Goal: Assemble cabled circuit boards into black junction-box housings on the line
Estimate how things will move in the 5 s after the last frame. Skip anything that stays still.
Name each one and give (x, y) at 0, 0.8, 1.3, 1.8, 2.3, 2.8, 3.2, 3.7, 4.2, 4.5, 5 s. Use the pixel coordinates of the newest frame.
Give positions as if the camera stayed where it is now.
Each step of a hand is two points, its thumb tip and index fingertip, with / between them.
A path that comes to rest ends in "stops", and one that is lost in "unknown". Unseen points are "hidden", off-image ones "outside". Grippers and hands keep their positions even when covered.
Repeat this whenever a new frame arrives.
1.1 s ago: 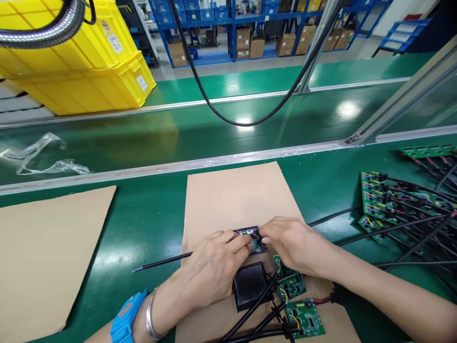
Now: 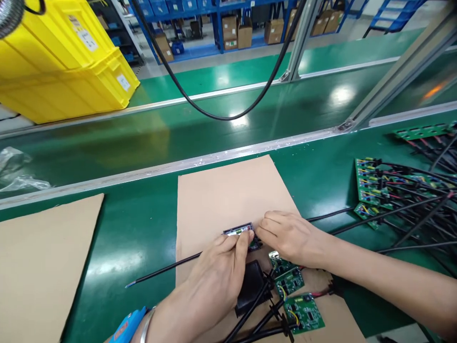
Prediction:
black junction-box housing: (252, 288) (251, 292) (249, 291) (243, 276) (244, 276) (245, 275) (244, 273) (244, 272) (243, 274) (247, 275) (247, 267)
green circuit board with cables: (280, 262) (272, 247) (246, 279) (240, 273) (241, 276) (244, 278) (243, 275) (243, 274) (242, 277) (246, 278) (247, 268)
left hand: (231, 264)/(251, 234) (244, 265)/(240, 229) (238, 289)/(238, 279) (235, 296)/(235, 265) (234, 297)/(234, 273) (236, 297)/(235, 269) (218, 296)/(222, 281) (215, 297)/(223, 290) (213, 286)/(222, 286) (230, 299)/(236, 291) (241, 299)/(251, 283)
right hand: (264, 235)/(265, 241) (279, 249)/(271, 251) (265, 278)/(250, 276) (255, 269)/(251, 270) (249, 266)/(247, 275) (249, 266)/(247, 274) (249, 262)/(242, 272) (244, 264)/(246, 272) (231, 266)/(228, 260) (241, 275)/(238, 260) (264, 279)/(247, 257)

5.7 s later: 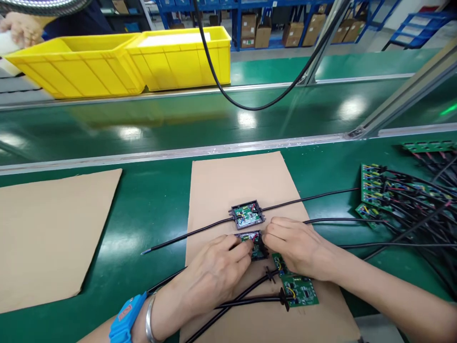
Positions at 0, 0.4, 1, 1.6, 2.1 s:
black junction-box housing: (251, 246) (252, 245) (251, 244) (248, 244) (243, 225)
green circuit board with cables: (251, 245) (251, 241) (251, 241) (248, 244) (243, 225)
left hand: (239, 265)/(249, 262) (243, 267)/(251, 263) (245, 268)/(263, 246) (211, 255)/(222, 239) (212, 233)/(212, 227)
right hand: (279, 241)/(274, 255) (272, 243)/(273, 254) (278, 237)/(270, 243) (287, 234)/(278, 231) (288, 212)/(279, 207)

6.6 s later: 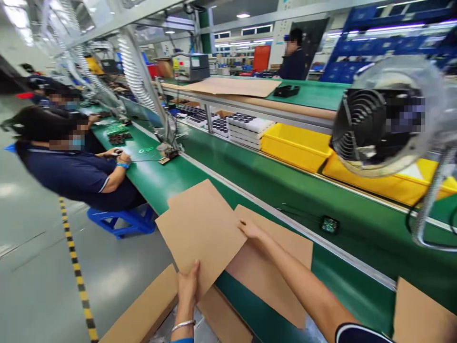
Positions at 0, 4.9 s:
brown cardboard sheet: (201, 235) (234, 234)
left hand: (194, 264)/(191, 264) (192, 301)/(190, 299)
right hand: (238, 224)/(239, 220) outside

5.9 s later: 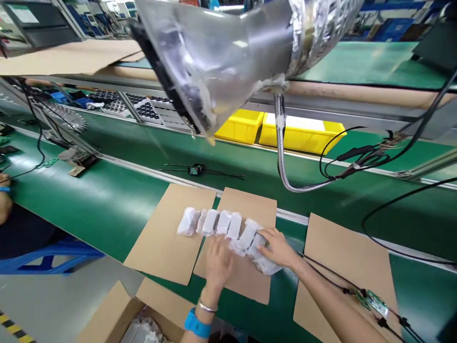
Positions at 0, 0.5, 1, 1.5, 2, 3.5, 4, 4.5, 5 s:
row of paper-wrapped black housings: (225, 229) (222, 223) (219, 226) (219, 225) (216, 224) (202, 223) (203, 222) (202, 223) (192, 222)
white wrapping paper: (258, 252) (261, 251) (297, 245) (289, 264) (349, 250) (280, 239) (246, 237) (250, 230) (236, 238)
left hand: (229, 250)/(228, 237) (247, 235)/(244, 232) (274, 267)/(272, 258) (271, 232)/(270, 226) (245, 250)/(241, 246) (238, 242)/(239, 241) (226, 252)/(221, 243) (215, 227)/(213, 224) (198, 226)/(194, 224)
right hand: (262, 248)/(255, 234) (259, 237)/(260, 231) (327, 233)/(331, 236) (286, 238)/(288, 236) (340, 241)/(355, 251) unknown

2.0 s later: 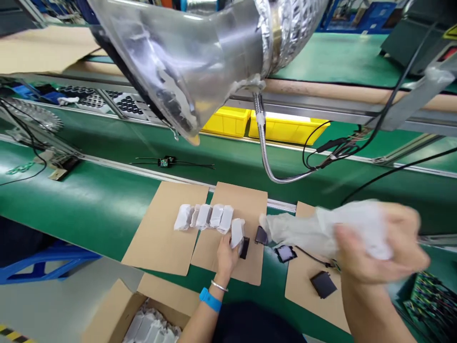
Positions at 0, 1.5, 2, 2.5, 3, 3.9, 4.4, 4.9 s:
row of paper-wrapped black housings: (209, 218) (196, 218) (197, 217) (196, 218) (186, 218) (174, 209) (165, 202) (188, 267)
white wrapping paper: (321, 232) (269, 227) (237, 228) (238, 221) (227, 229) (215, 229) (199, 219) (187, 217)
left hand: (238, 240)/(235, 236) (231, 233)/(232, 232) (221, 243)/(216, 235) (208, 220)/(206, 218) (192, 221)/(188, 219) unknown

